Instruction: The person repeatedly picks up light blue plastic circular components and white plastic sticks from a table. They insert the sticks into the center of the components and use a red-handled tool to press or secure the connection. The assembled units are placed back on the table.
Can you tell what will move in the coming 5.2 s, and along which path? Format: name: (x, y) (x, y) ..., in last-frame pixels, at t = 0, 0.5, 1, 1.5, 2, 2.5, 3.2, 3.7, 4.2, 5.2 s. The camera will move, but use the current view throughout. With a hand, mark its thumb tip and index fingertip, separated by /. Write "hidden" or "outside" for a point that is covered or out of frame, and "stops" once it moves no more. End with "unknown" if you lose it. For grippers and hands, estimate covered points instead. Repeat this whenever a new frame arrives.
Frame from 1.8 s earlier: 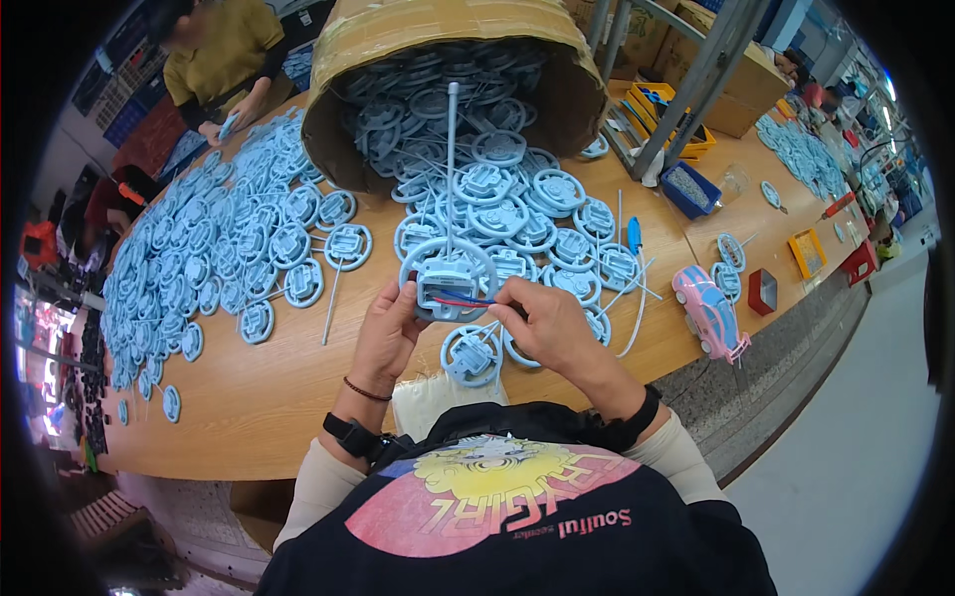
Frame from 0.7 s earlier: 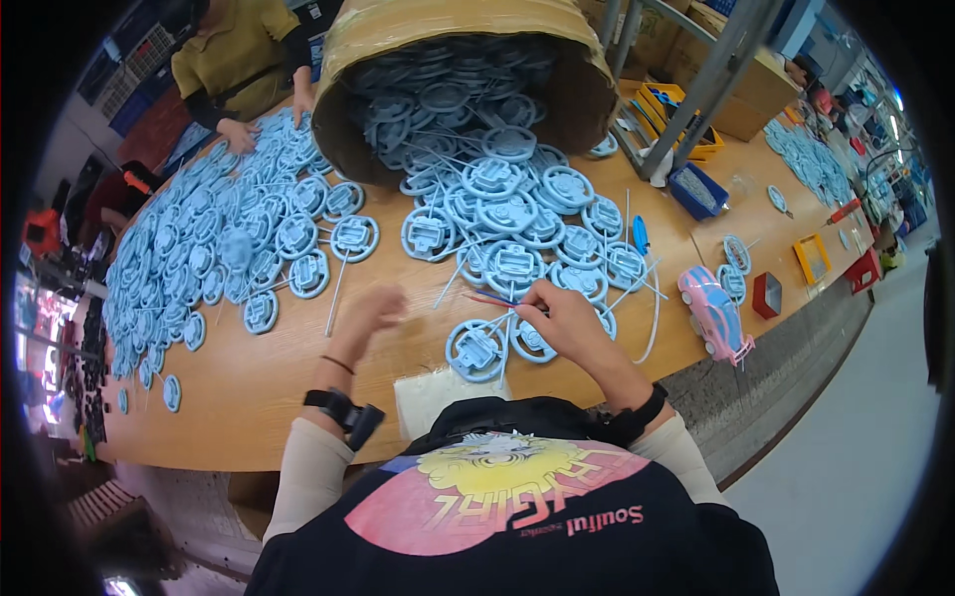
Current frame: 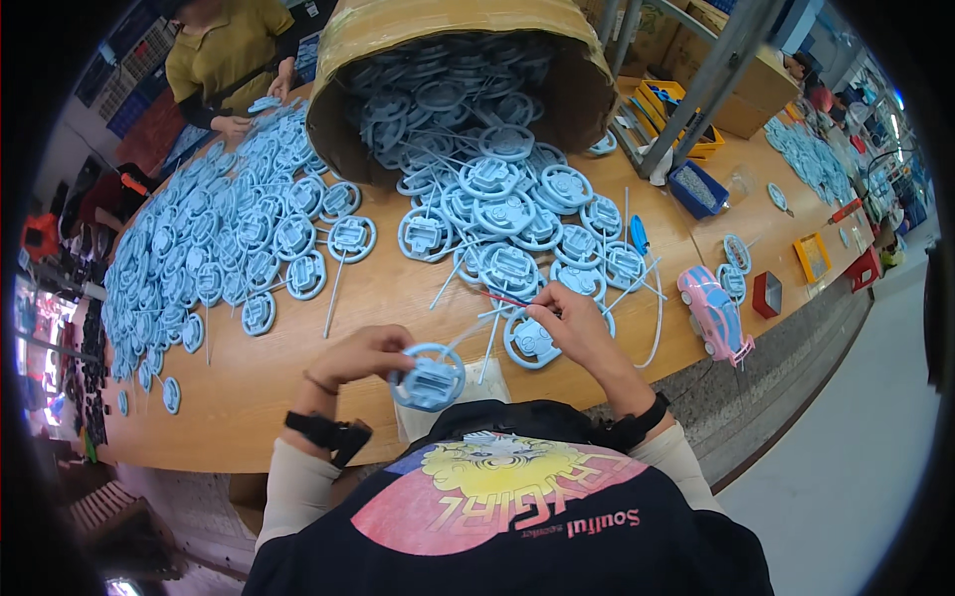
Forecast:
red and blue wire probe tool: (510, 298) (470, 312) (464, 319) (426, 341) (514, 293) (577, 289) (508, 303) (476, 310) (485, 320) (475, 299)
light blue toy steering wheel with antenna: (428, 377) (437, 302) (440, 307) (406, 333) (239, 229) hidden hidden hidden hidden hidden
light blue toy steering wheel with antenna: (509, 271) (509, 271) (509, 271) (509, 271) (509, 271) (524, 278) (407, 279) (448, 298) (464, 311) (451, 289)
left hand: (411, 361)/(413, 352) (400, 291)/(408, 278) (403, 296)/(416, 287) (377, 310)/(408, 309) (290, 258)/(311, 244) (504, 286)/(549, 270) (398, 264)/(393, 263) (412, 296)/(415, 293) (419, 306)/(433, 298) (412, 282)/(434, 280)
right hand: (532, 310)/(539, 309) (495, 320)/(505, 313) (491, 327)/(500, 318) (451, 350)/(463, 342) (533, 313)/(541, 309) (595, 313)/(598, 312) (537, 312)/(541, 309) (504, 314)/(512, 310) (512, 323)/(519, 315) (497, 304)/(507, 301)

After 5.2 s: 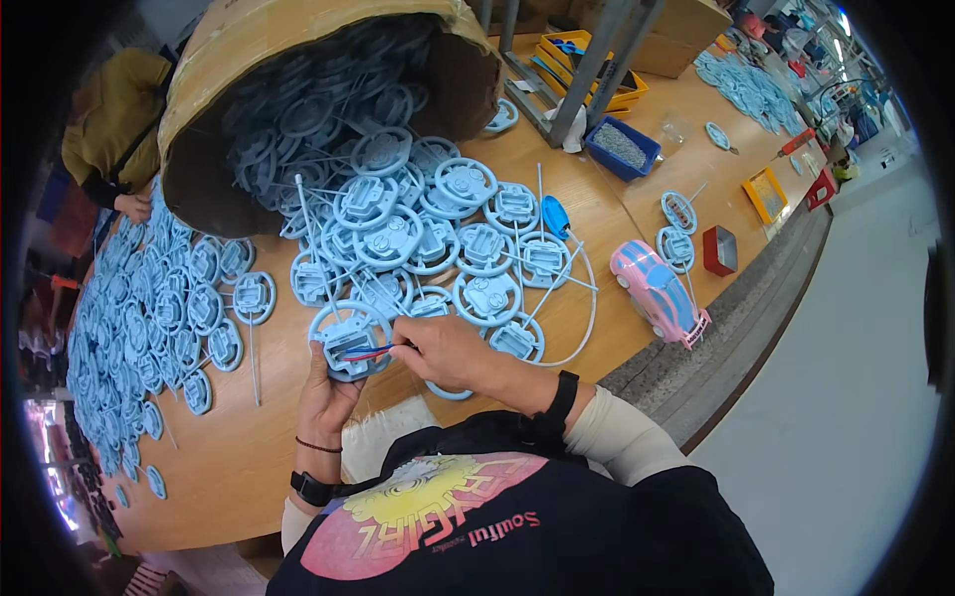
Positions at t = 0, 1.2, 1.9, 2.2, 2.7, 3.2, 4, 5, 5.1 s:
red and blue wire probe tool: (372, 353) (404, 332) (379, 355) (368, 368) (369, 383) (363, 385) (428, 311) (398, 296) (396, 317)
light blue toy steering wheel with antenna: (316, 277) (328, 277) (316, 342) (344, 355) (346, 365) (342, 369) hidden hidden hidden
light blue toy steering wheel with antenna: (366, 201) (366, 201) (366, 201) (366, 201) (366, 201) (366, 201) (365, 198) (391, 338) (386, 335)
left hand: (312, 341)/(337, 328) (300, 275)/(283, 266) (294, 362)/(293, 346) (319, 385)/(319, 357) (311, 386)/(322, 364) (308, 376)/(328, 353) (401, 221)/(380, 189) (353, 331)/(367, 313) (348, 330)/(362, 315)
right hand: (395, 353)/(406, 345) (426, 337)/(435, 330) (403, 359)/(412, 350) (395, 369)/(405, 360) (395, 384)/(403, 373) (388, 386)/(395, 373) (454, 323)/(462, 320) (428, 314)/(426, 308) (429, 324)/(427, 314)

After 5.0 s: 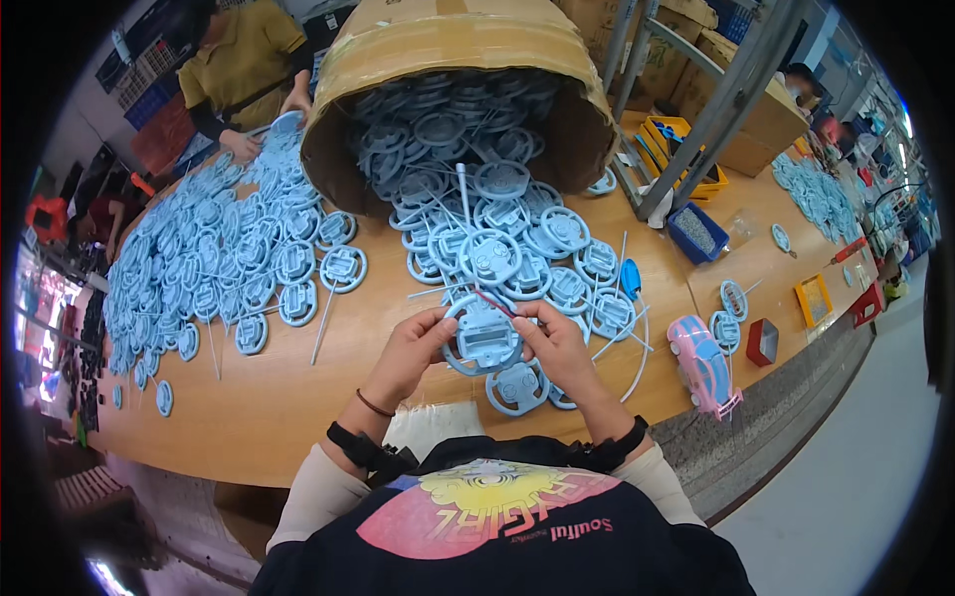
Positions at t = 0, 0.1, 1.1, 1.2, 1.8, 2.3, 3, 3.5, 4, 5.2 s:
red and blue wire probe tool: (497, 302) (490, 318) (465, 354) (460, 356) (493, 325) (457, 270) (476, 320) (477, 338) (465, 358) (471, 289)
light blue toy steering wheel with antenna: (482, 334) (475, 332) (447, 339) (444, 340) (260, 268) hidden hidden hidden hidden hidden
light blue toy steering wheel with antenna: (491, 256) (491, 256) (491, 256) (491, 256) (491, 256) (484, 258) (435, 312) (463, 324) (447, 346) hidden
left hand: (447, 320)/(460, 311) (441, 318)/(455, 312) (415, 327)/(438, 323) (411, 326)/(442, 323) (256, 282)/(276, 270) (424, 306)/(439, 307) (404, 304)/(418, 300) (425, 316)/(440, 312) (411, 331)/(441, 330) (474, 337)/(466, 314)
right hand: (519, 324)/(516, 320) (517, 332)/(516, 325) (493, 363)/(501, 358) (487, 366)/(496, 361) (511, 337)/(518, 336) (474, 282)/(483, 274) (496, 332)/(505, 320) (500, 346)/(510, 339) (488, 368)/(497, 359) (479, 308)/(490, 306)

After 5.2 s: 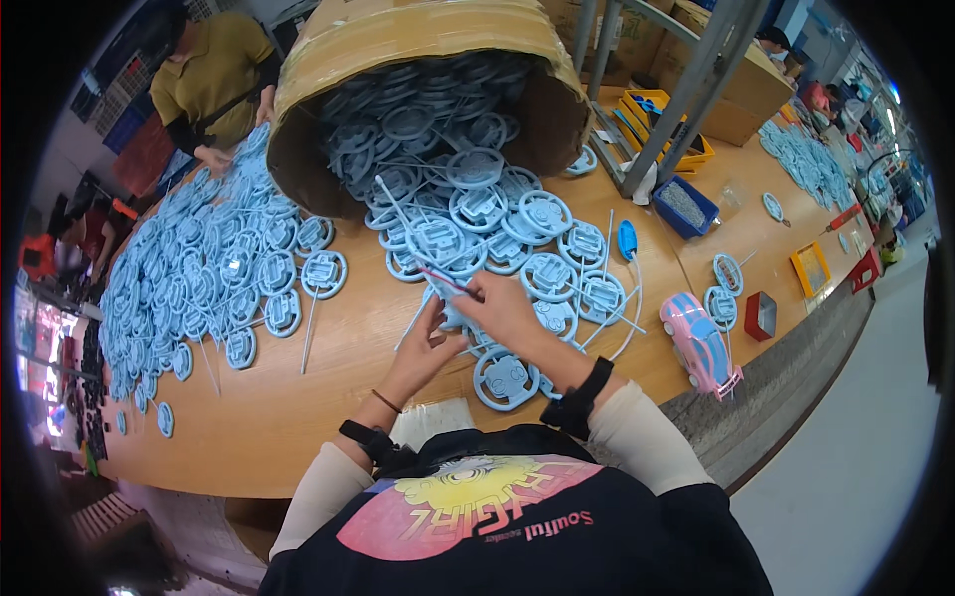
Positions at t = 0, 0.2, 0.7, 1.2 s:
red and blue wire probe tool: (451, 283) (432, 303) (445, 331) (431, 338)
light blue toy steering wheel with antenna: (452, 299) (451, 298) (419, 322) (416, 318)
left hand: (457, 332)/(449, 308) (456, 335)/(449, 314) (385, 327)/(394, 315) (377, 328)/(393, 313)
right hand: (460, 302)/(472, 299) (439, 322)/(448, 319) (471, 338)/(485, 331) (456, 348)/(469, 339)

